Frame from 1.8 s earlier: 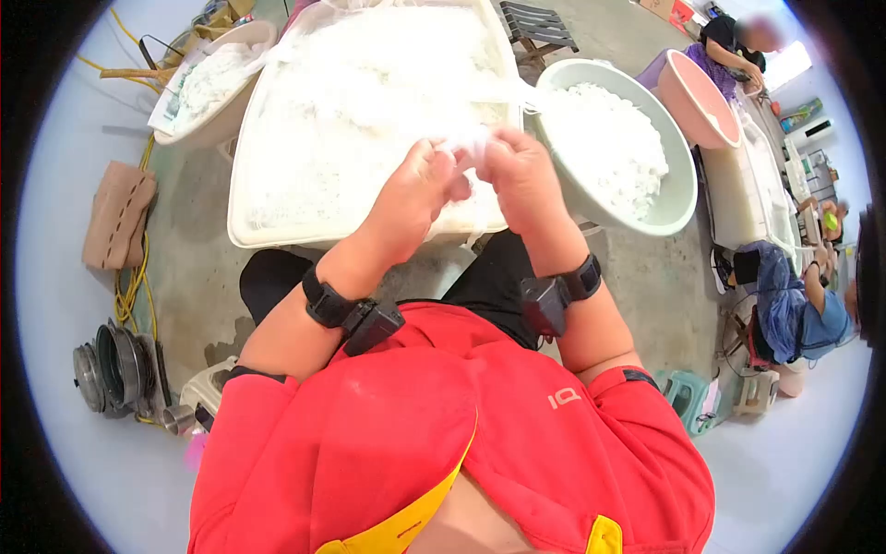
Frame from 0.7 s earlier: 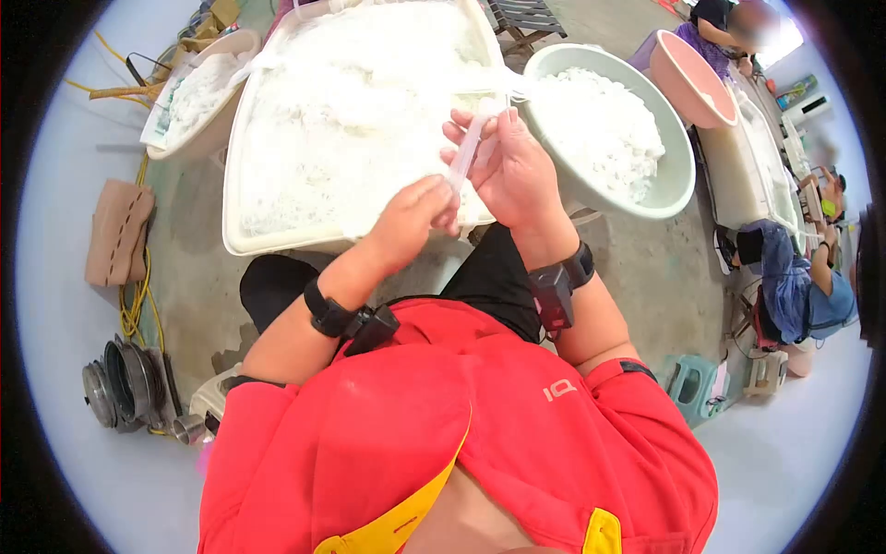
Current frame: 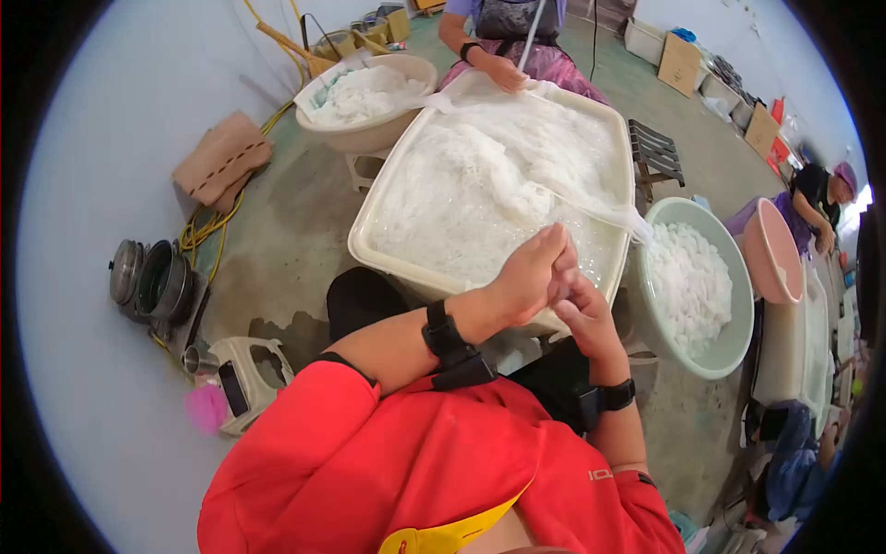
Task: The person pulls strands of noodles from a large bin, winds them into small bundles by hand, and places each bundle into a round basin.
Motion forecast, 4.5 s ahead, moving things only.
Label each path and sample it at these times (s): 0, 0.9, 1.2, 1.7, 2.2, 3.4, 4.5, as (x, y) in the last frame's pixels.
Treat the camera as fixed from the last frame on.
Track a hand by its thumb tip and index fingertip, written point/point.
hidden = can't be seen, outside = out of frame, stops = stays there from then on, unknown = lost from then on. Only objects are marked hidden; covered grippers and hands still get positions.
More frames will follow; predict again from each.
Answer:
white noodle bundle: hidden (540, 292) (449, 172) (379, 183) (528, 211) (583, 279) (584, 264)
left hand: (554, 223)/(556, 254) (516, 316)/(518, 319) (295, 68)/(281, 93) (142, 121)/(145, 137) (490, 188)/(489, 202) (574, 301)/(571, 318) (572, 270)/(566, 255)
right hand: (568, 297)/(564, 270) (568, 285)/(564, 278) (529, 254)/(521, 263) (650, 152)/(643, 138) (564, 232)/(563, 225) (585, 262)/(570, 250) (609, 263)/(599, 263)

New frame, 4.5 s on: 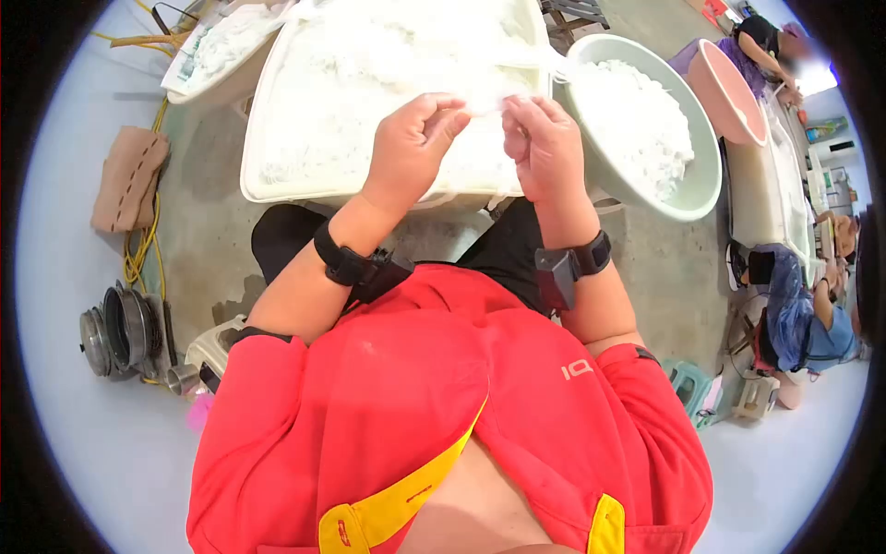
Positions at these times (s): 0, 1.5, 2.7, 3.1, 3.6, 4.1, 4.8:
white noodle bundle: hidden (506, 116) (539, 120) hidden hidden hidden hidden
white noodle bundle: hidden hidden hidden hidden (442, 156) (440, 126) hidden
left hand: (468, 117)/(458, 103) (493, 164)/(493, 158) (493, 170)/(498, 181) (433, 110)/(434, 133) (406, 118)/(423, 130) (445, 155)/(450, 150) (327, 76)/(346, 99)
right hand: (518, 97)/(506, 102) (499, 112)/(501, 101) (572, 72)/(560, 70) (604, 105)/(610, 100) (461, 130)/(452, 125) (457, 110)/(450, 105) (598, 267)/(583, 203)

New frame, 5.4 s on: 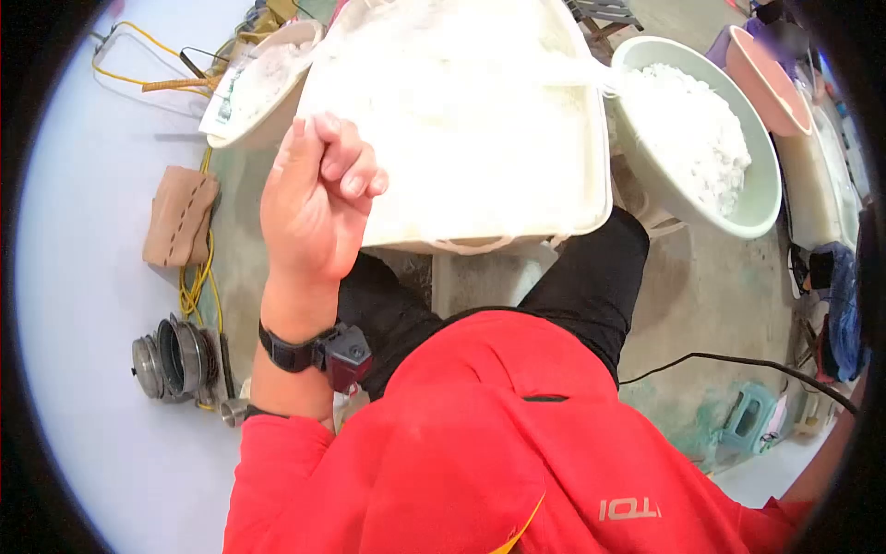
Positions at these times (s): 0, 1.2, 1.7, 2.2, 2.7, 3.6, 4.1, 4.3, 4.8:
white noodle bundle: hidden hidden hidden hidden (535, 162) (565, 140) (581, 167) (551, 187) (585, 152)
left hand: (308, 118)/(335, 134) (383, 187)/(399, 198) (376, 186)/(393, 198) (412, 169)/(425, 189) (519, 126)/(561, 149) (540, 197)/(542, 176) (548, 185)/(543, 224) (535, 165)/(524, 173) (557, 224)/(560, 225)
right hand: (624, 213)/(619, 178) (561, 246)/(560, 242) (595, 247)/(593, 252) (626, 216)/(620, 220) (566, 141)/(563, 152) (555, 143)/(548, 127) (574, 149)/(547, 146) (545, 181)/(543, 184) (614, 114)/(597, 114)

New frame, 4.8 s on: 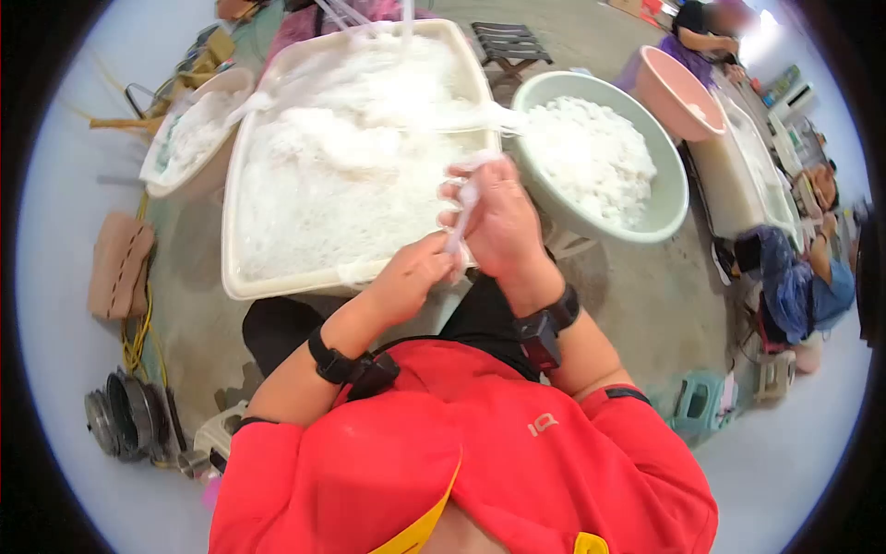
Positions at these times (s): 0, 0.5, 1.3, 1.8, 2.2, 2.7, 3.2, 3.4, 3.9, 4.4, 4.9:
white noodle bundle: hidden hidden (451, 196) (463, 203) (438, 221) (466, 192) (449, 198) (436, 216) (509, 175) hidden hidden
left hand: (449, 258)/(455, 259) (397, 172)/(417, 220) (467, 231)/(460, 213) (448, 232)/(445, 259) (423, 210)/(414, 217) (444, 256)/(431, 207) (429, 215)/(425, 203) (424, 206)/(420, 203) (419, 241)/(417, 257) (303, 172)/(317, 195) (418, 316)/(424, 316)
right hand: (489, 162)/(477, 163) (480, 199)/(489, 172) (447, 194)/(444, 191) (457, 186)/(433, 190) (430, 225)/(433, 224) (496, 160)/(484, 163) (481, 187)/(463, 184) (457, 197)/(435, 197) (539, 166)/(522, 181) (422, 225)/(407, 213) (449, 228)/(439, 225)

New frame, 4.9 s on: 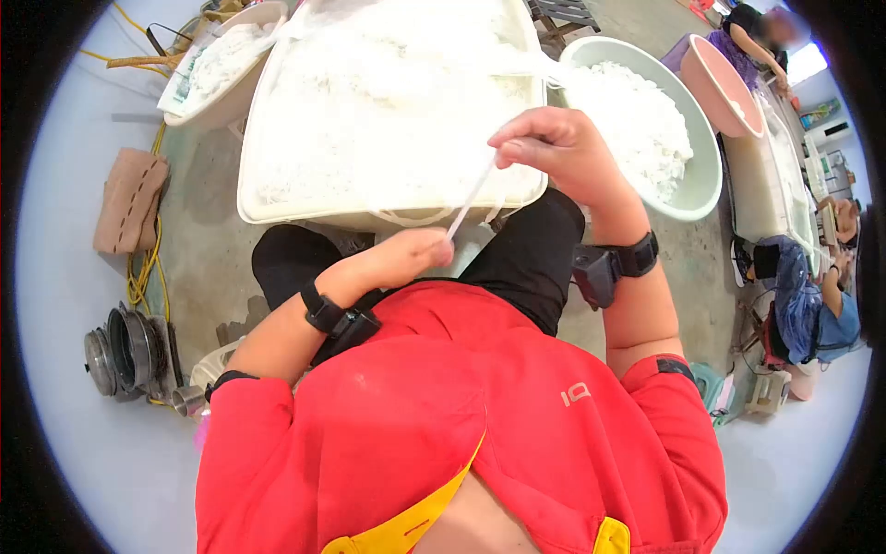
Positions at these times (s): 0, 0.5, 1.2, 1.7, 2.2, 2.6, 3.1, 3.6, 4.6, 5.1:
left hand: (448, 251)/(452, 253) (493, 190)/(503, 200) (491, 230)/(483, 222) (482, 225)/(494, 215) (506, 198)/(507, 216) (521, 201)/(522, 217) (395, 243)/(402, 257) (371, 243)/(381, 220) (381, 229)/(392, 231) (379, 229)/(390, 230)
right hand: (503, 153)/(492, 149) (512, 135)/(502, 129) (547, 198)/(546, 198) (509, 234)/(510, 234) (528, 189)/(525, 196) (563, 177)/(549, 187) (444, 257)/(438, 229) (388, 243)/(391, 244) (394, 238)/(397, 241) (392, 235)/(395, 241)

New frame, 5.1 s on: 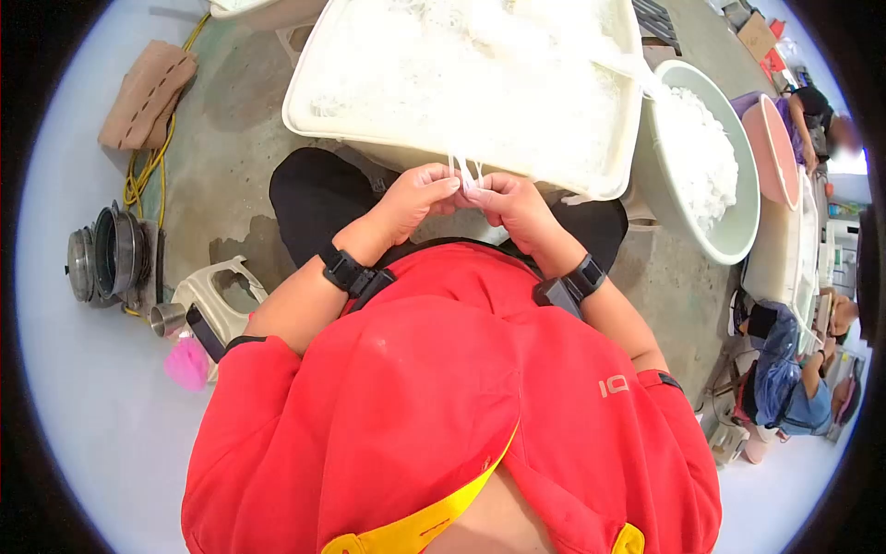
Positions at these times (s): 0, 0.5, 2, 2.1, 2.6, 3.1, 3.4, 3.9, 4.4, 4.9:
long white noodle strands: (465, 175) (471, 177) (563, 149) (597, 112) outside (267, 14) outside (588, 67) (566, 108) (611, 111)
left hand: (456, 178)/(465, 183) (450, 173)/(458, 181) (566, 82)/(569, 106) (595, 99)/(575, 117) unknown
right hand: (472, 190)/(469, 196) (470, 200)/(475, 196) (589, 171)/(586, 155) (619, 132)/(607, 117) (588, 64)/(576, 81) outside unknown

